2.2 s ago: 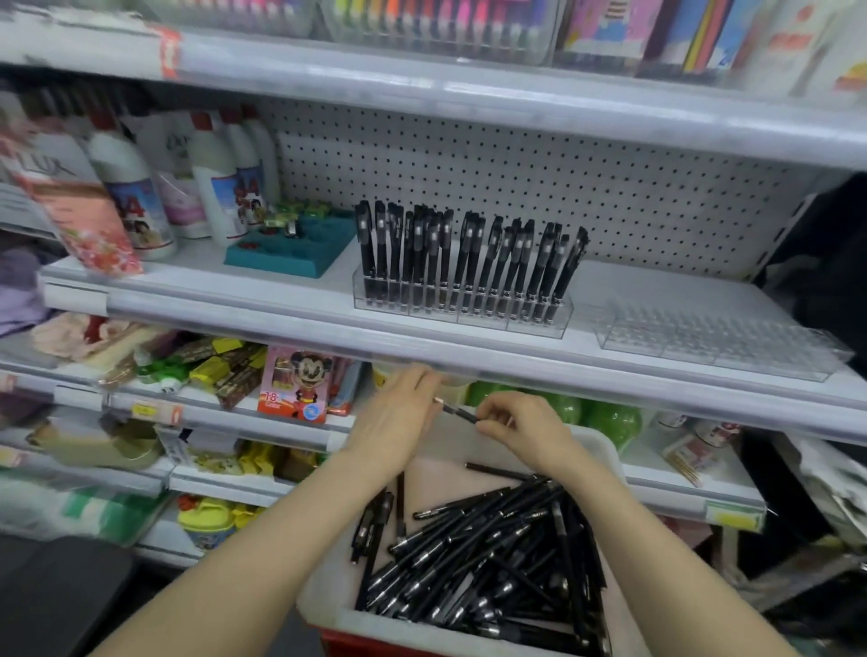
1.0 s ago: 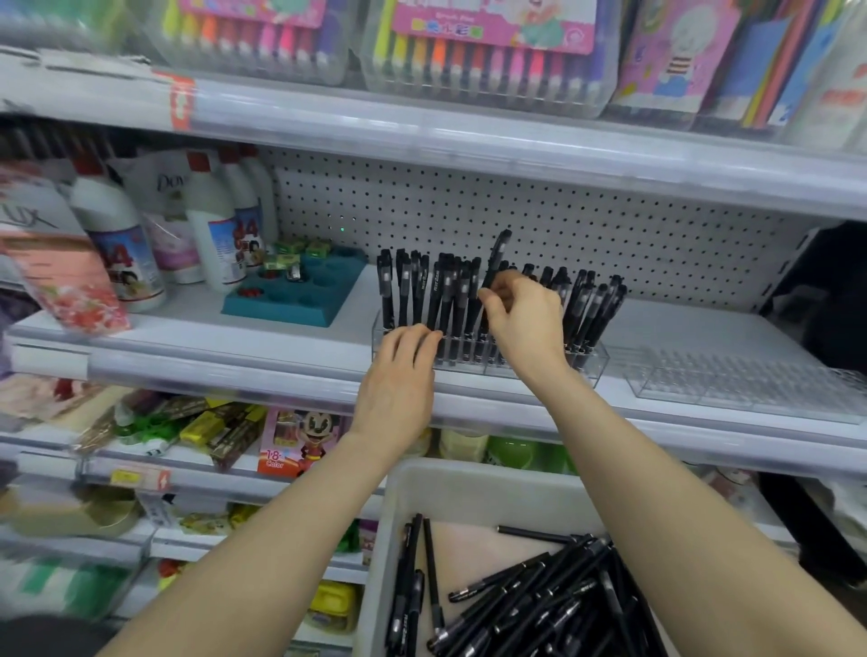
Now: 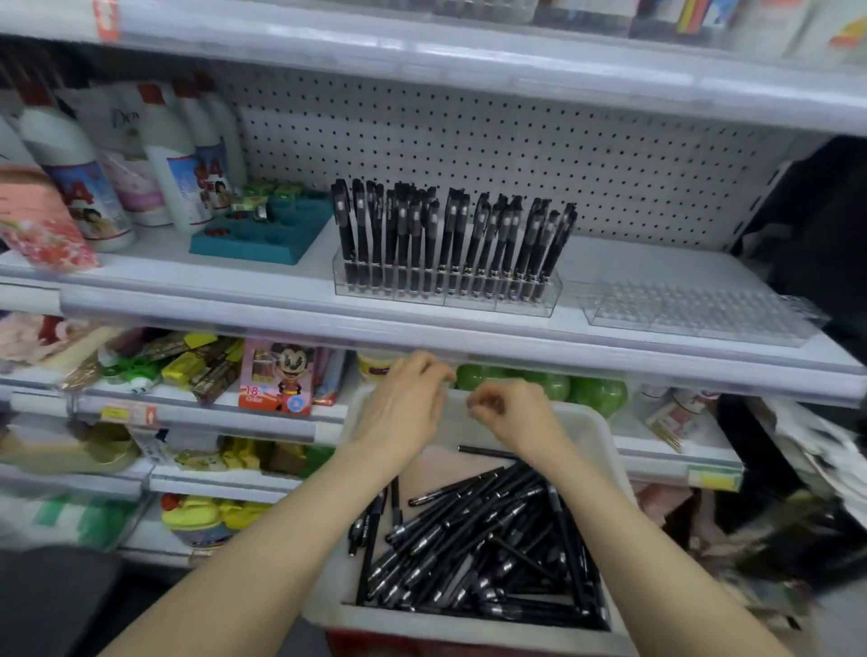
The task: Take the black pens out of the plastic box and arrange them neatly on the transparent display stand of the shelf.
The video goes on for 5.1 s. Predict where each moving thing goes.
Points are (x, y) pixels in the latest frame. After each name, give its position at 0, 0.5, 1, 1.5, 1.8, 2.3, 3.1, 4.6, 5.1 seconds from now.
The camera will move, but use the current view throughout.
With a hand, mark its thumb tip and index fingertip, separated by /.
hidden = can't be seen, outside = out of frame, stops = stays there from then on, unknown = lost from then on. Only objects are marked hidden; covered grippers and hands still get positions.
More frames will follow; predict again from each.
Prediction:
black pen: hidden hidden (476, 454) (473, 253) (469, 209) (451, 250) hidden hidden hidden
left hand: (439, 390)/(451, 372) (432, 489)/(438, 483) (440, 438)/(445, 432) (388, 297)/(395, 258) (386, 303)/(392, 265) (385, 301)/(391, 266) (401, 429)/(413, 380) (380, 453)/(389, 414) (398, 436)/(409, 397)
right hand: (474, 411)/(468, 407) (474, 478)/(470, 474) (472, 457)/(466, 450) (473, 254)/(474, 255) (465, 220)/(470, 221) (448, 256)/(456, 255) (487, 543)/(468, 500) (477, 476)/(477, 443) (504, 445)/(505, 443)

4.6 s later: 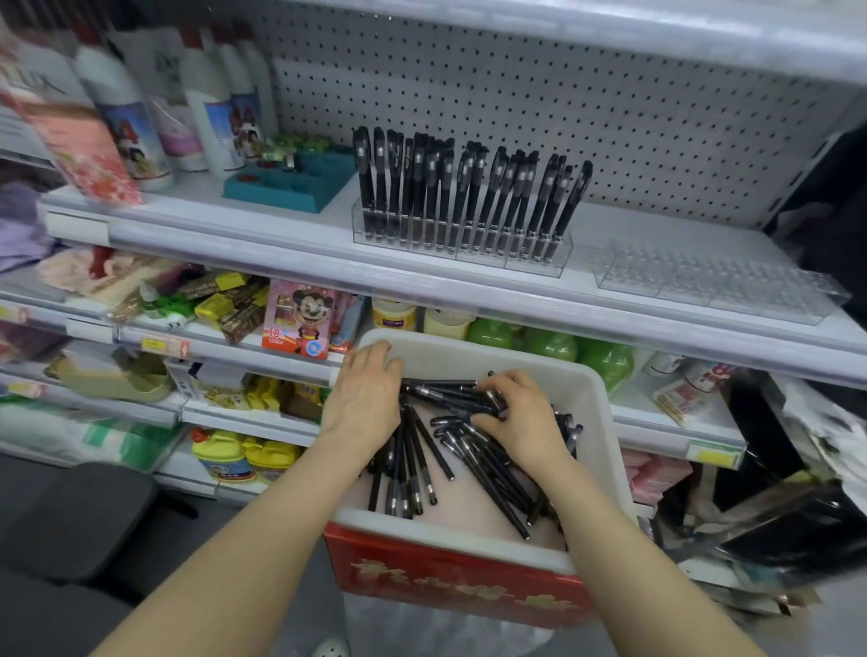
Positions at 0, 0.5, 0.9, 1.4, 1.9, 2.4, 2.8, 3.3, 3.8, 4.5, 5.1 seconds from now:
black pen: hidden (507, 392) (493, 243) (490, 179) (479, 202) hidden hidden hidden hidden hidden hidden
black pen: hidden hidden hidden hidden hidden hidden hidden (510, 427) (509, 424) (521, 194) (497, 201)
left hand: (385, 389)/(396, 356) (402, 375)/(415, 341) (388, 246)/(399, 207) (398, 246)/(405, 216) (394, 247)/(407, 214) (428, 256)/(439, 221) (441, 317)/(455, 284) (411, 381)/(432, 333) (413, 377)/(431, 334) (431, 250)/(443, 207) (442, 253)/(440, 220)
right hand: (473, 419)/(477, 390) (502, 395)/(504, 393) (492, 231)/(496, 240) (491, 172)/(492, 184) (477, 195)/(479, 208) (488, 234)/(484, 225) (507, 367)/(503, 367) (503, 417)/(503, 413) (499, 417)/(501, 412) (533, 172)/(537, 174) (492, 188)/(497, 195)

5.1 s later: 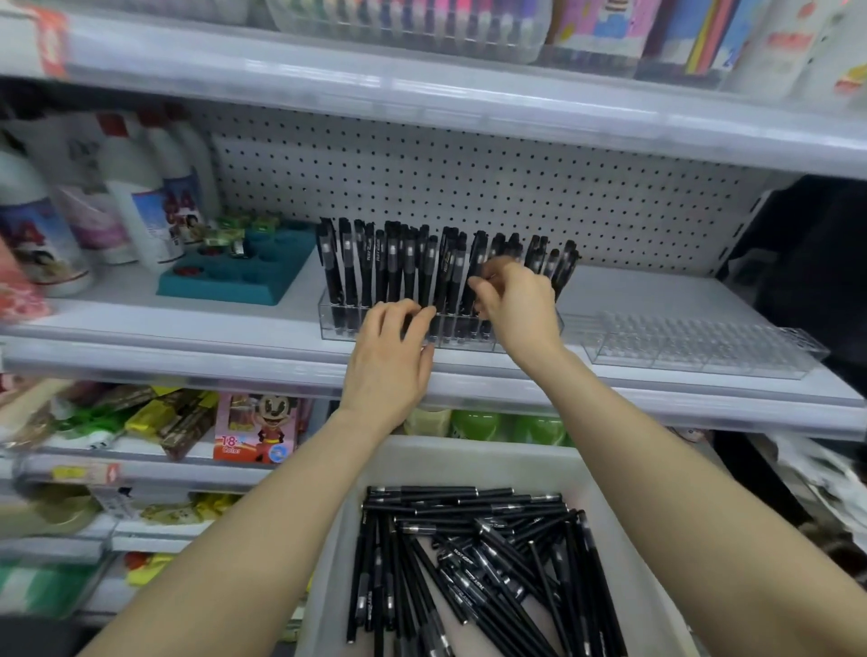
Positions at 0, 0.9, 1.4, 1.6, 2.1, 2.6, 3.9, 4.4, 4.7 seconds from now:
black pen: hidden hidden (499, 498) (526, 474) (527, 285) (491, 285) hidden hidden hidden
black pen: hidden hidden hidden hidden hidden hidden (477, 531) (542, 464) (554, 308)
left hand: (425, 345)/(420, 309) (424, 345)/(420, 309) (424, 347)/(418, 309) (424, 350)/(420, 310) (446, 347)/(451, 309) (443, 347)/(448, 311) (439, 482)/(454, 461) (451, 425)/(474, 386) (467, 359)/(452, 308)
right hand: (474, 274)/(479, 279) (526, 491)/(515, 481) (522, 503)/(524, 497) (534, 457)/(533, 453) (536, 265)/(545, 269) (487, 275)/(489, 275) (478, 545)/(487, 530) (531, 419)/(530, 416) (562, 288)/(565, 288)

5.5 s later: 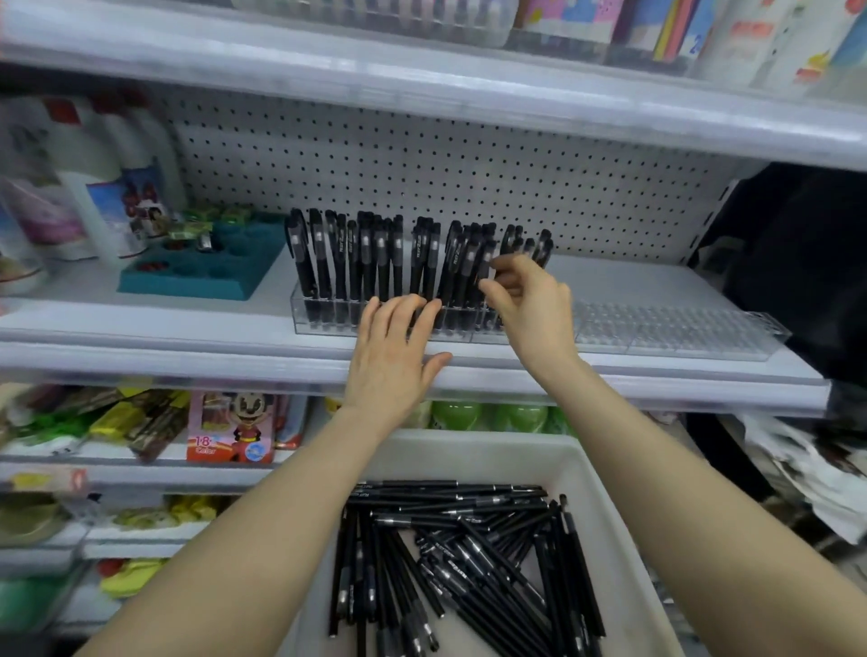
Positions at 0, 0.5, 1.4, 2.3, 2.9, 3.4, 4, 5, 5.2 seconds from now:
black pen: hidden (431, 510) (540, 307) (492, 286) hidden hidden hidden hidden hidden
black pen: hidden hidden hidden hidden hidden (439, 509) (464, 444) (547, 275) (532, 258)
left hand: (446, 352)/(428, 302) (447, 352)/(428, 303) (454, 345)/(450, 304) stops
right hand: (488, 278)/(492, 270) (441, 516)/(436, 501) (541, 295)/(541, 289) (494, 278)/(493, 289) (480, 454)/(472, 452) (468, 521)/(467, 504) (501, 441)/(496, 453) (545, 275)/(543, 278) (532, 254)/(529, 262)

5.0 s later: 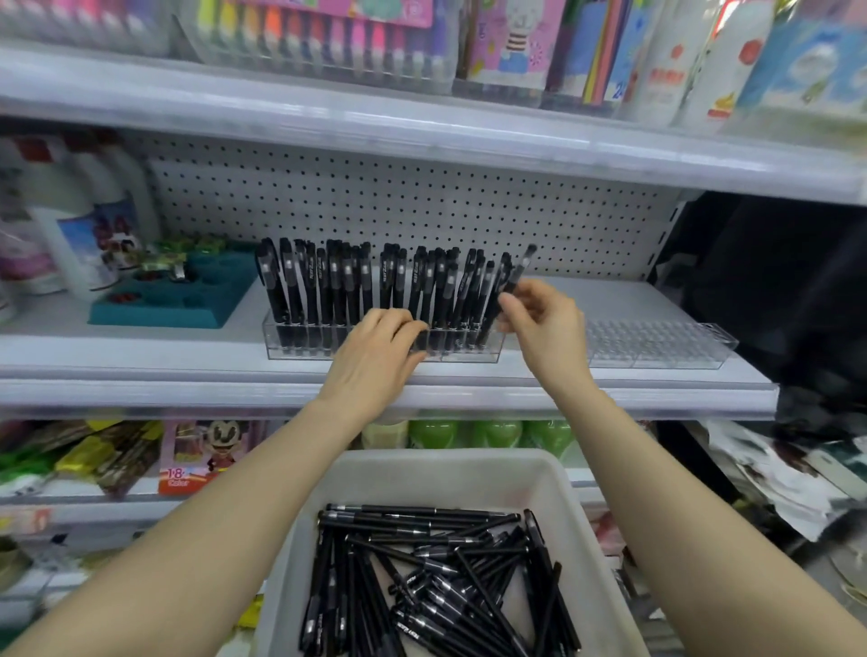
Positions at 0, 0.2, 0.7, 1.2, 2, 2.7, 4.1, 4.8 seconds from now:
black pen: (507, 294) (492, 278) (473, 301) hidden hidden hidden hidden hidden
black pen: hidden hidden hidden hidden (384, 537) (485, 390) (492, 298) hidden
left hand: (419, 356)/(414, 324) (420, 355)/(415, 323) (417, 353)/(415, 322) (417, 355)/(414, 322) (417, 357)/(415, 320) (423, 359)/(429, 323) stops
right hand: (504, 294)/(503, 297) (492, 274)/(490, 282) (473, 304)/(479, 313) (469, 362)/(468, 362) (395, 549)/(398, 527) (478, 383)/(470, 389) (483, 313)/(492, 330) (420, 513)/(420, 510)

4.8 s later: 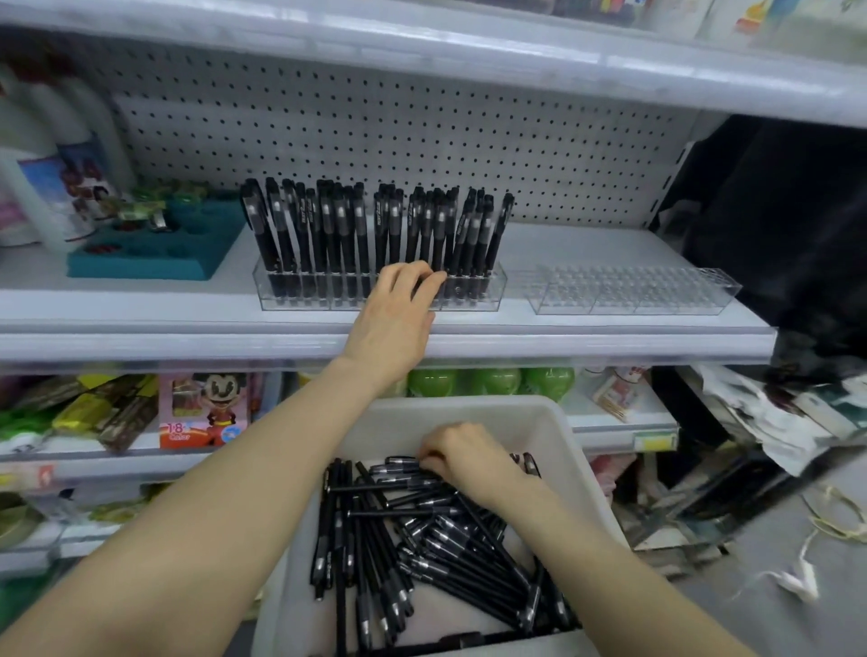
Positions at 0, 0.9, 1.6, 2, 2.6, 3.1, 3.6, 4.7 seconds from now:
black pen: (431, 463) (533, 275) (513, 217) (501, 248) stops
black pen: hidden (441, 461) (441, 461) (441, 461) (441, 461) (441, 461) (445, 458) (615, 207)
left hand: (424, 313)/(431, 271) (432, 310)/(441, 270) (435, 308)/(441, 271) (435, 309)/(442, 271) (410, 343)/(426, 315) (385, 457)/(399, 451) (413, 452)/(414, 441) (530, 312)/(550, 278)
right hand: (422, 459)/(423, 457) (529, 281)/(525, 285) (512, 221)/(515, 233) (497, 258)/(505, 266) (494, 300)/(496, 289) (453, 451)/(444, 445) (450, 462)/(445, 456) (614, 210)/(613, 215)

